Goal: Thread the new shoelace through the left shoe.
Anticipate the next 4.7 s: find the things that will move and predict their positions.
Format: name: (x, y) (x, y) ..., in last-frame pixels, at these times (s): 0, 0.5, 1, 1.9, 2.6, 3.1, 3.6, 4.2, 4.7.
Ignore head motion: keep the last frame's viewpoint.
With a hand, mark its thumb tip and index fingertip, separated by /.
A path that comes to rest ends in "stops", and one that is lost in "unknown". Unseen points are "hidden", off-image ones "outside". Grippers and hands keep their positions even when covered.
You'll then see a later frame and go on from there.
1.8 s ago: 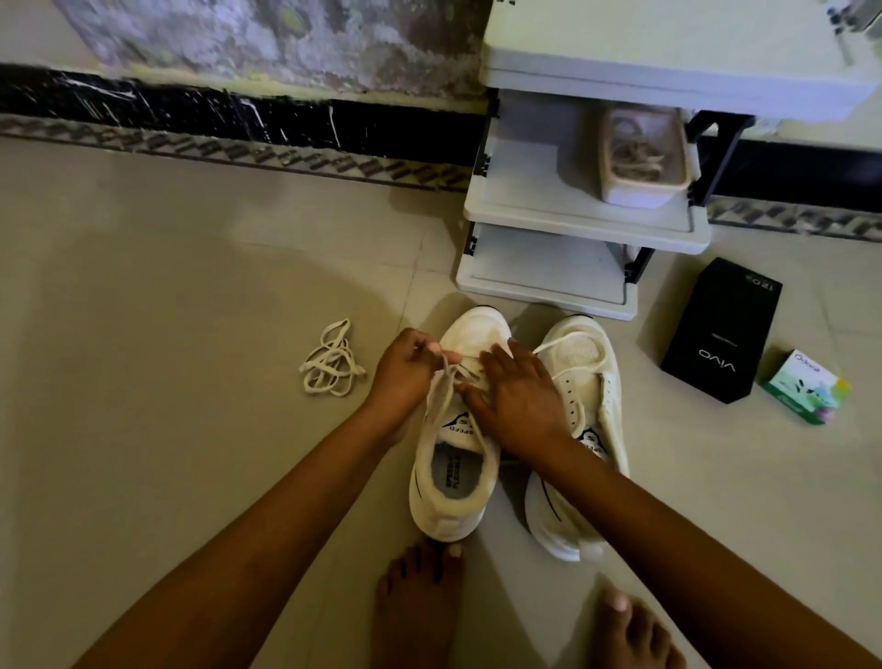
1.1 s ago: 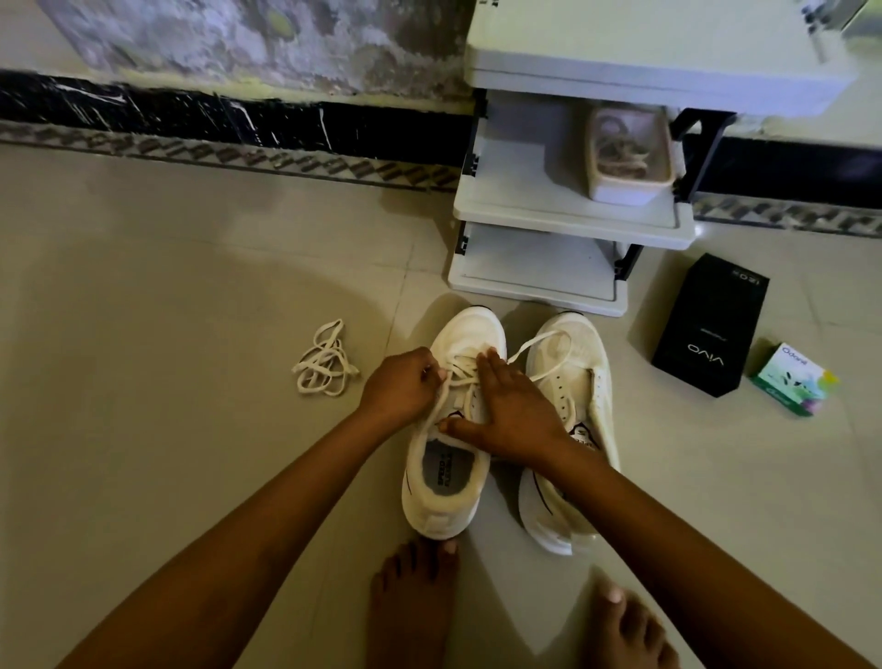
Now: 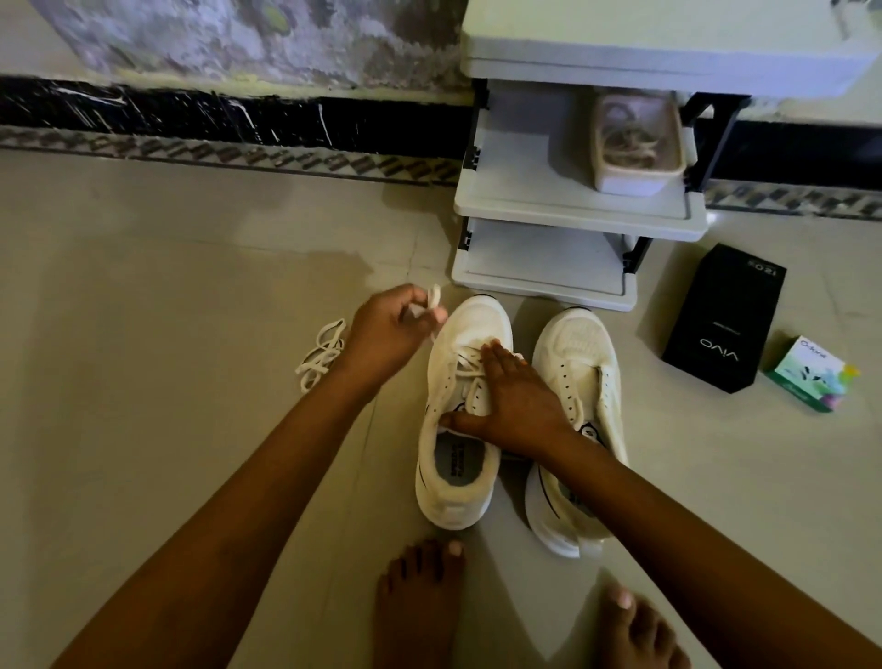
white shoelace: (464, 361) (464, 368) (460, 359) (464, 360) (480, 372) (479, 375) (481, 369) stops
left hand: (446, 304)/(442, 307) (456, 367)/(462, 363) (415, 311)/(434, 310) (422, 323)/(440, 333) (475, 371)/(472, 361) (471, 366)/(471, 348) (475, 367)/(478, 359) (468, 401)/(464, 345) (471, 410)/(455, 346)
right hand: (440, 414)/(482, 334) (441, 412)/(481, 334) (438, 417)/(484, 333) (448, 400)/(488, 348) (495, 383)/(485, 381) (488, 378)/(483, 373) (492, 377)/(483, 373) (526, 292)/(515, 298) (500, 301)/(496, 321)

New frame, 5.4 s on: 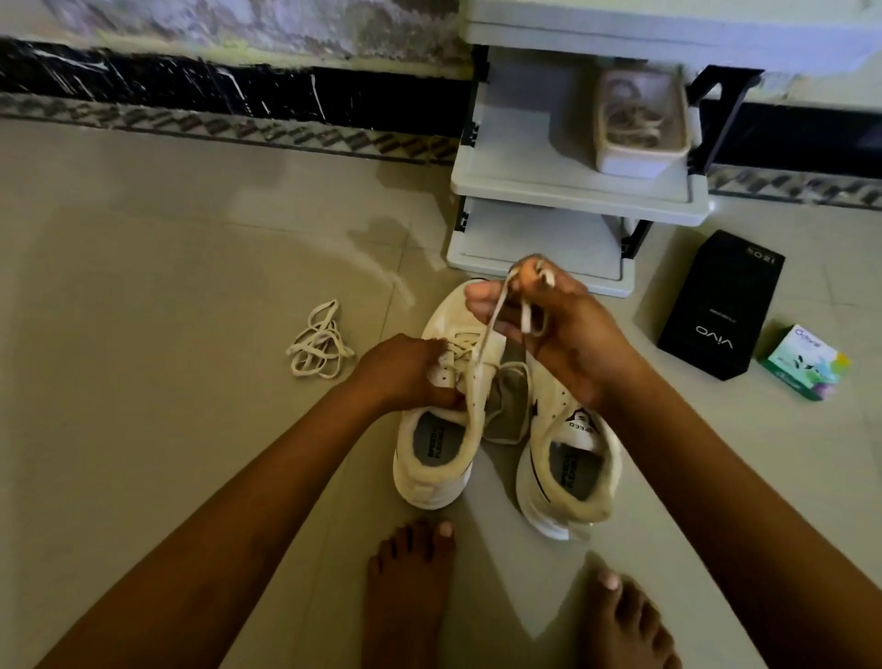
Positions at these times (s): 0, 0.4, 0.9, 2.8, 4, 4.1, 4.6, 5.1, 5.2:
white shoelace: (477, 352) (469, 353) (473, 356) (475, 329) (455, 344) stops
left hand: (467, 395)/(448, 337) (467, 393)/(446, 332) (457, 379)/(439, 334) (417, 294)/(434, 319) (454, 370)/(443, 338) (457, 399)/(440, 360) (415, 378)/(440, 357) (428, 377)/(442, 356) (442, 375)/(449, 355)
right hand: (514, 267)/(496, 287) (479, 361)/(487, 366) (484, 399)/(500, 387) (538, 246)/(528, 263) (462, 341)/(463, 344) (461, 354)/(463, 357) (450, 360)/(453, 363) stops

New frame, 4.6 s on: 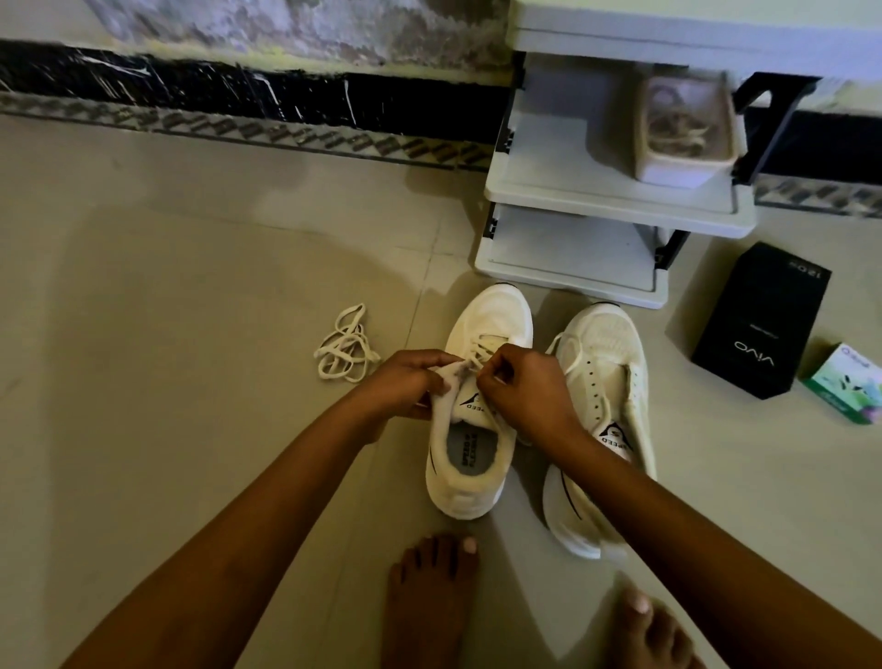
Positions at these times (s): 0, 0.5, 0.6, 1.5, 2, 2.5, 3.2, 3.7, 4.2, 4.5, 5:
left hand: (443, 385)/(469, 365) (457, 385)/(471, 364) (471, 384)/(478, 363) (442, 278)/(457, 286) (444, 298)/(459, 313) (475, 360)/(475, 360) (465, 364)/(473, 363) (469, 308)/(475, 314) (474, 362)/(471, 362) (470, 358)/(473, 366) (401, 288)/(398, 312)
right hand: (479, 368)/(481, 371) (476, 368)/(480, 372) (476, 368)/(480, 372) (468, 397)/(493, 335) (468, 403)/(502, 331) (467, 405)/(501, 333) (465, 405)/(500, 334) stops

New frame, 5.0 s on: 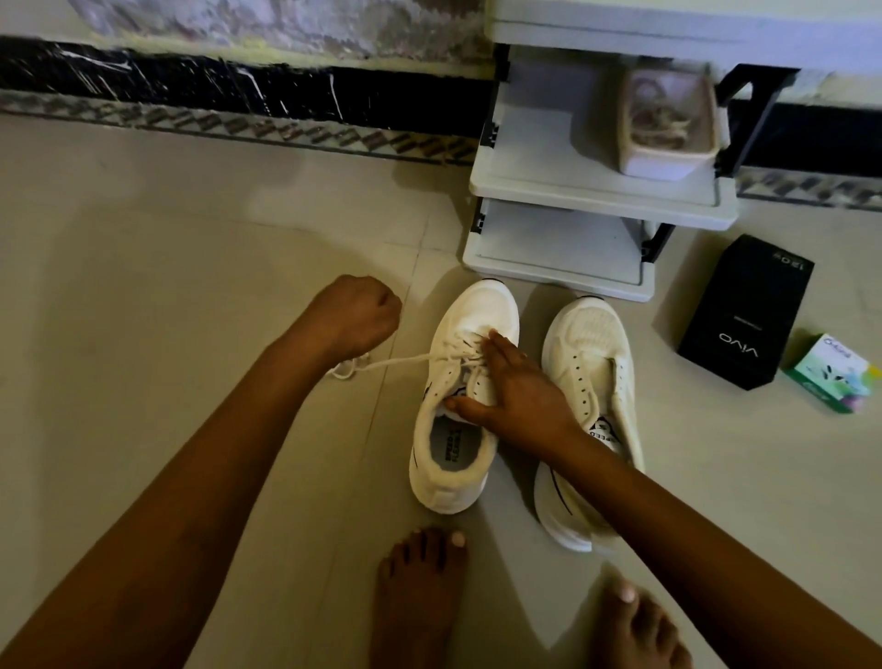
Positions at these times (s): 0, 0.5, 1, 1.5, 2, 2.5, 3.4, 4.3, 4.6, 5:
left hand: (386, 283)/(384, 307) (432, 293)/(450, 319) (460, 290)/(475, 302) (400, 319)/(419, 323) (468, 360)/(472, 363) (470, 370)/(472, 363) (486, 366)/(488, 360) (473, 410)/(465, 333) stops
right hand: (446, 399)/(481, 329) (460, 386)/(489, 359) (477, 373)/(489, 379) (477, 375)/(488, 377) (517, 378)/(500, 385) (502, 383)/(496, 375) (502, 386)/(487, 375) (529, 343)/(518, 345) (493, 366)/(502, 373) (502, 325)/(503, 332)

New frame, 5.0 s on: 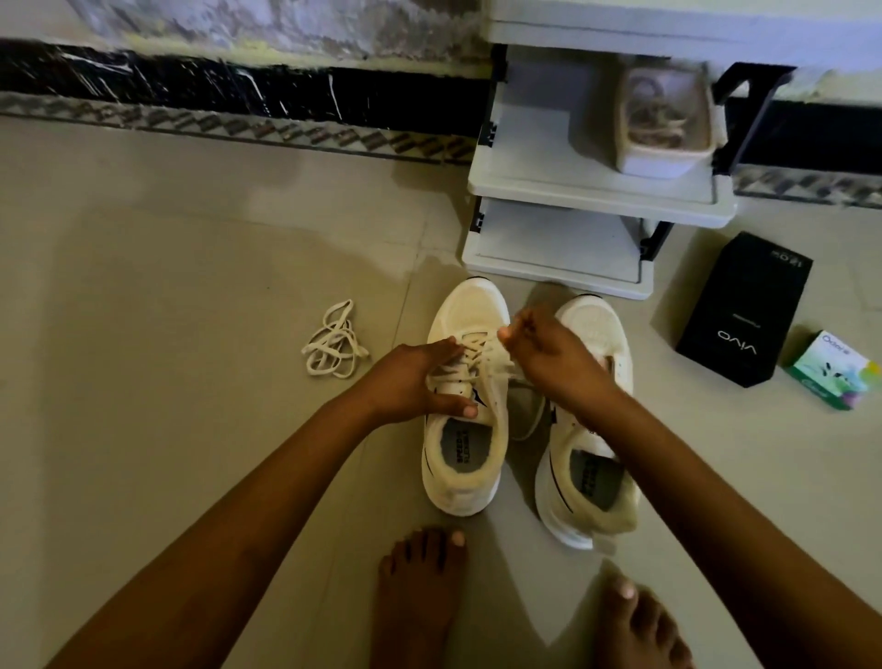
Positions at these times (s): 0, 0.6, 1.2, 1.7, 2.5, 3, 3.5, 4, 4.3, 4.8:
left hand: (475, 407)/(462, 337) (473, 409)/(462, 339) (473, 405)/(462, 336) (463, 369)/(461, 330) (415, 335)/(416, 360) (468, 365)/(476, 329) (465, 345)/(479, 338) (475, 398)/(468, 355) (439, 375)/(452, 377) (429, 382)/(445, 375)
right hand: (500, 323)/(501, 330) (515, 310)/(513, 333) (507, 326)/(508, 345) (496, 360)/(500, 359) (561, 273)/(549, 285) (527, 312)/(529, 329) (491, 345)/(490, 320) (480, 362)/(477, 361) (465, 369)/(467, 366) (451, 376)/(465, 373)

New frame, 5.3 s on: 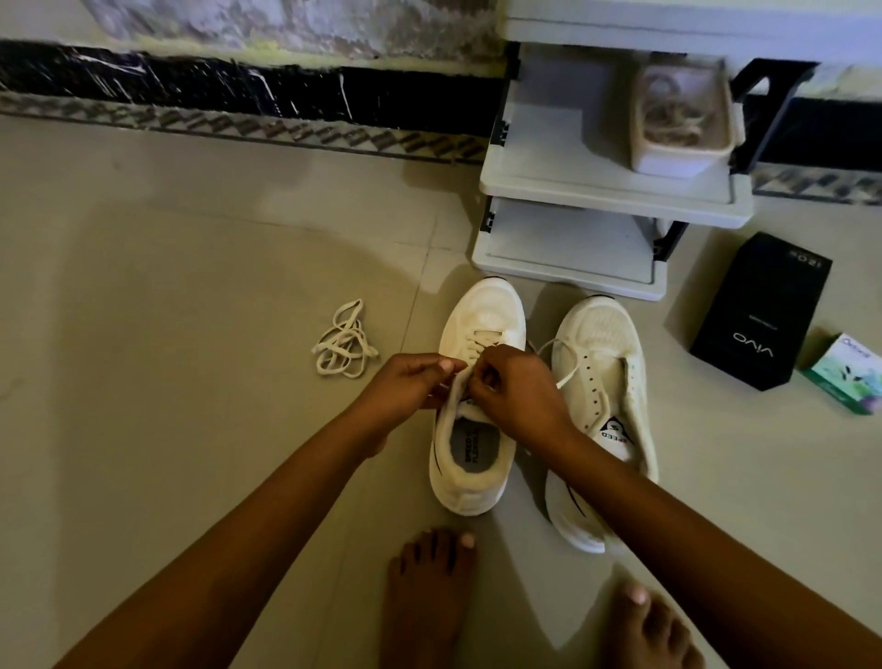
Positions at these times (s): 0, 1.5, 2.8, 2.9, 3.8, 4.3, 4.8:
white shoelace: (481, 343) (481, 361) (481, 351) (484, 349) (500, 377) (502, 357) (505, 384)
left hand: (449, 363)/(468, 361) (478, 360)/(476, 349) (430, 328)/(437, 325) (411, 321)/(433, 316) (496, 378)/(493, 365) (498, 376)/(492, 374) (494, 378)/(499, 361)
right hand: (469, 374)/(471, 374) (466, 389)/(480, 336) (468, 394)/(487, 335) (471, 398)/(494, 350) (510, 392)/(503, 390) (515, 400)/(499, 380) (503, 390)/(503, 388)

